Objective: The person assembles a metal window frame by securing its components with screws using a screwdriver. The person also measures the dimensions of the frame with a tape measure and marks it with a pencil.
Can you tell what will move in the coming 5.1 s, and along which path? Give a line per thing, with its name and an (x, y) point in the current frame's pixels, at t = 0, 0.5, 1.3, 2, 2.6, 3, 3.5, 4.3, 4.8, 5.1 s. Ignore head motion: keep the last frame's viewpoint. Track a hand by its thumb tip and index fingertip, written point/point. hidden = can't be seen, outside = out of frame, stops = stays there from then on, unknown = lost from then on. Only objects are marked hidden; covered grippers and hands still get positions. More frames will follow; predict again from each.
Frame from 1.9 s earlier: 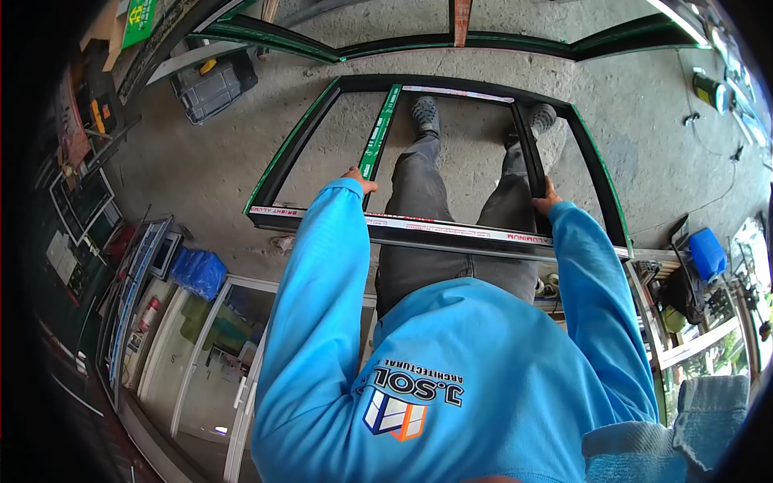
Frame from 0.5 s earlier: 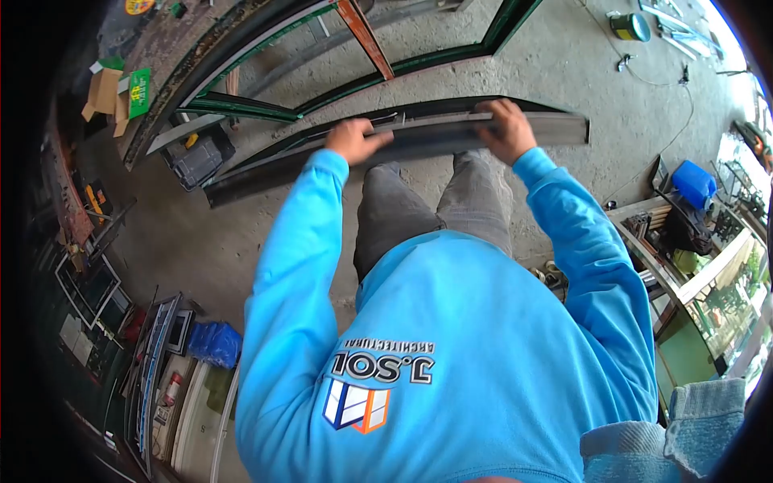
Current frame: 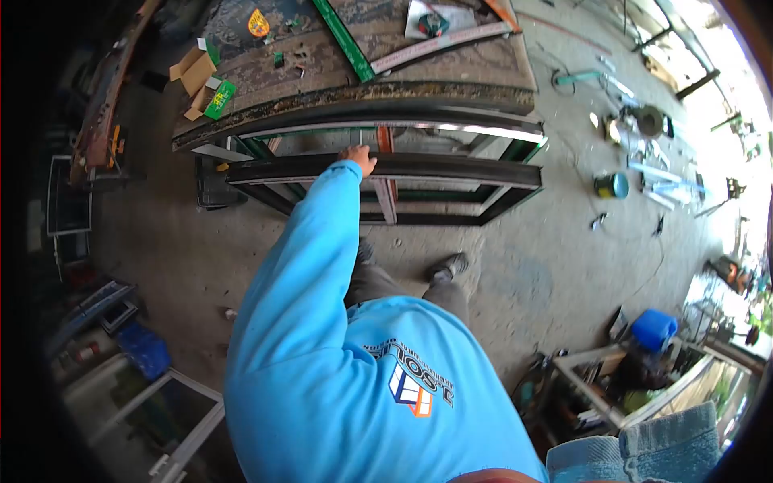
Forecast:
large black window frame with crossbars: (384, 187) (412, 177) (412, 177) (412, 177) (412, 177) (412, 177) (412, 177) hidden hidden hidden
small metal frame with green, orange and white tape: (411, 27) (424, 6) outside hidden (737, 205) (717, 114) (611, 10) outside outside outside
left hand: (376, 160)/(366, 152) (399, 84)/(388, 57) outside unknown
right hand: (477, 365)/(478, 365) (532, 360)/(531, 359) (492, 348)/(490, 346) (655, 298)/(652, 294) (745, 242)/(741, 225) (724, 172)/(716, 165) (616, 28)/(612, 26) outside outside outside

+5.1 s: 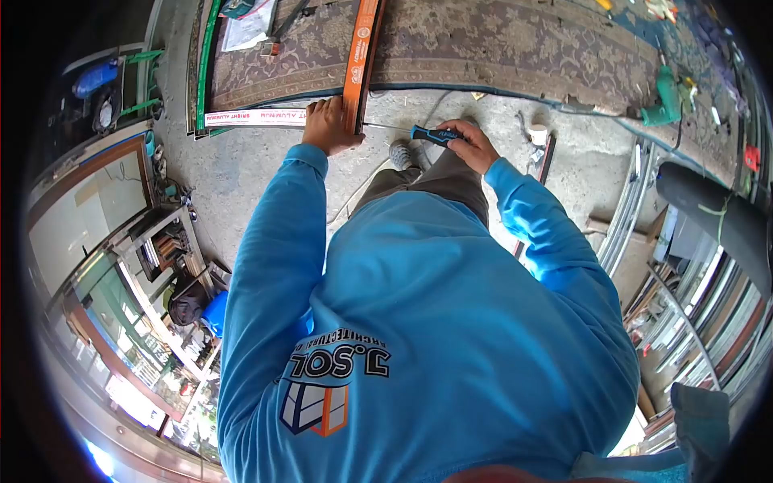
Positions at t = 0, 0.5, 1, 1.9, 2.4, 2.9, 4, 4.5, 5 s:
small metal frame with green, orange and white tape: (290, 51) (306, 39) (303, 35) (284, 14) (269, 19) (260, 24) (269, 15) (265, 10) (262, 11)
blue and black screwdriver: (420, 133) (412, 140) (409, 161) (432, 130) (416, 131) (411, 125) (432, 118) (436, 114) (441, 106)
left hand: (358, 136)/(342, 102) (366, 141)/(347, 108) (363, 144)/(344, 108) (373, 143)/(359, 113) (361, 147)/(339, 115) (355, 138)/(329, 109) (368, 143)/(341, 110) (379, 132)/(350, 91) (370, 138)/(353, 92)
right hand: (450, 144)/(440, 131) (437, 154)/(428, 141) (430, 179)/(424, 167) (444, 138)/(438, 129) (443, 133)/(420, 135) (446, 111)/(403, 128) (462, 143)/(431, 115) (476, 125)/(438, 118) (469, 120)/(440, 112)

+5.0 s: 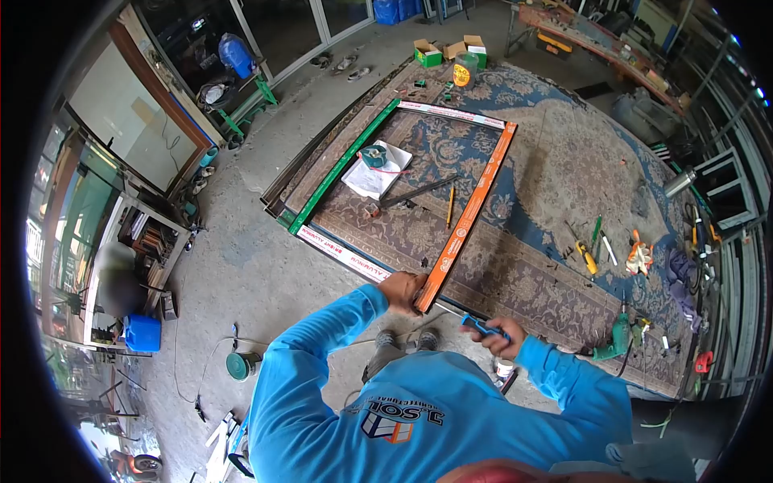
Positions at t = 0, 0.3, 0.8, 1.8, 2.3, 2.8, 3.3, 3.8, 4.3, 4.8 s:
small metal frame with green, orange and white tape: (407, 196) (407, 197) (410, 198) (404, 208) (400, 213) (397, 215) (397, 213) (394, 213) (392, 214) (394, 223)
right hand: (483, 334)/(466, 323) (483, 336)/(467, 326) (493, 325)/(479, 309) (484, 327)/(470, 317) (488, 331)/(475, 311) (481, 331)/(467, 313) (482, 322)/(470, 305) (476, 321)/(467, 306) (477, 334)/(464, 320) (482, 341)/(466, 321)

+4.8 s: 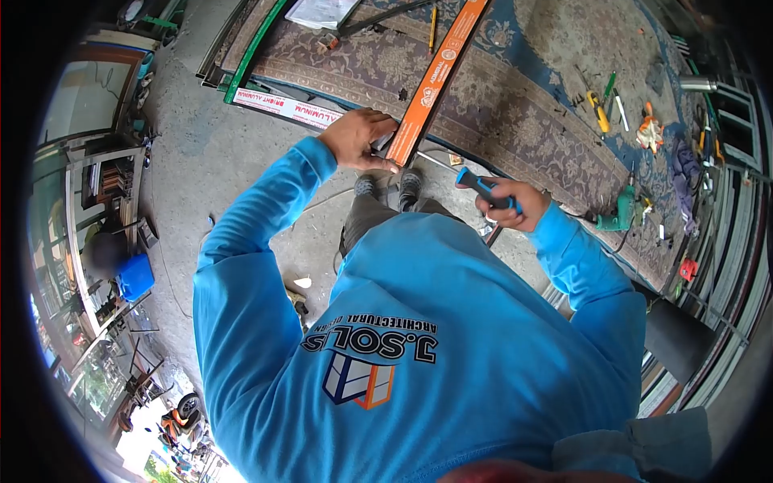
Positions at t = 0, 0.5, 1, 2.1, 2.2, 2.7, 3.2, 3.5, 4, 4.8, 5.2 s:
small metal frame with green, orange and white tape: (356, 46) (362, 50) (362, 53) (362, 64) (360, 66) (357, 67) (348, 69) (349, 70) (354, 68) (355, 71) (360, 73)
left hand: (390, 174)/(394, 134) (399, 169)/(407, 132) (402, 172)/(411, 136) (412, 167)/(412, 140) (410, 170)/(413, 140) (406, 170)/(412, 142) stops
right hand: (491, 201)/(468, 173) (500, 187)/(481, 170) (489, 196)/(481, 178) (497, 171)/(493, 173) (497, 173)/(495, 175) (498, 177)/(493, 177) (496, 174)/(491, 178) (495, 176)/(488, 182) (494, 177)/(488, 182) (490, 180)/(485, 178) (489, 178)/(482, 184)

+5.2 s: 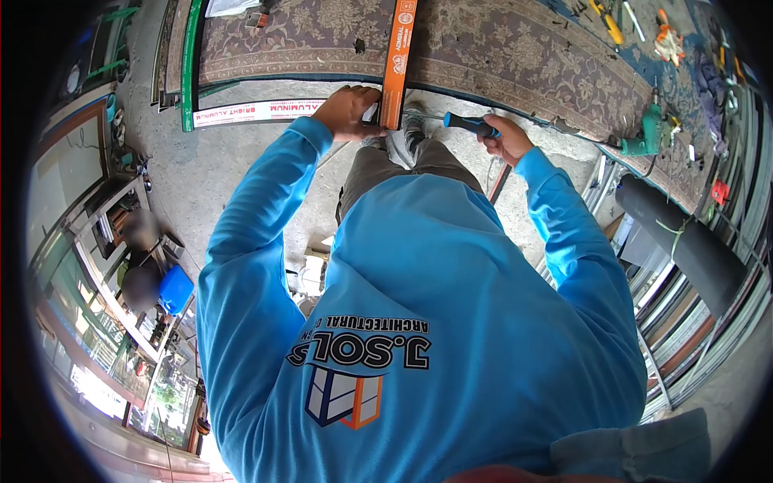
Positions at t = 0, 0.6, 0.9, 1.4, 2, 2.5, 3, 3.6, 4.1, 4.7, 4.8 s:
small metal frame with green, orange and white tape: (296, 42) (299, 49) (299, 54) (295, 50) (291, 58) (289, 65) (289, 70) (287, 62) (286, 30) outside outside
blue and black screwdriver: (454, 120) (451, 125) (451, 119) (450, 124) (473, 131) (413, 95) (414, 94) (417, 89) stops
left hand: (379, 131)/(379, 97) (388, 135)/(375, 105) (386, 136)/(370, 102) (382, 137)/(370, 110) (381, 138)/(369, 106) (377, 137)/(363, 110) (371, 136)/(364, 111) (379, 137)/(366, 103) (372, 129)/(358, 98) (208, 45)/(183, 38) (203, 42)/(180, 35)
right hand: (487, 116)/(480, 123) (478, 134)/(468, 131) (474, 129)/(464, 116) (475, 125)/(466, 126) (481, 150)/(473, 135) (393, 109)/(393, 106) (395, 110)/(393, 105) (396, 103)/(395, 98) (400, 97)/(399, 98) (397, 88)/(397, 87) (392, 86)/(396, 82)

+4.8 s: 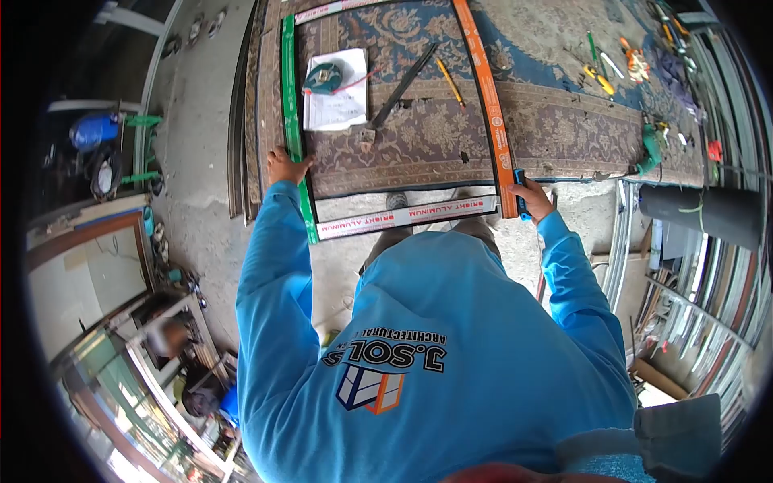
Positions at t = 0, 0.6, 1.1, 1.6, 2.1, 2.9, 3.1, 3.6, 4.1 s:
small metal frame with green, orange and white tape: (386, 111) outside (403, 3) (397, 94) (420, 113) (458, 112) (451, 113) (428, 117) (419, 121)
blue and black screwdriver: (521, 181) (556, 102) (579, 5) (510, 76) (543, 216) (553, 211) (551, 209) (557, 216) (548, 207)
left hand: (306, 155)/(278, 146) (233, 44)/(199, 45) (177, 32)/(213, 9) (295, 138)/(279, 118) (478, 225)/(474, 195) (496, 229)/(491, 198) (500, 231)/(493, 201) (506, 236)/(490, 207) (501, 232)/(485, 203)
right hand: (509, 185)/(505, 182) (535, 110)/(538, 99) (550, 11)/outside (499, 74)/(500, 68) (554, 228)/(545, 209) (571, 221)/(554, 210) (567, 202)/(550, 207) (573, 209)/(557, 209) (559, 220)/(542, 201)

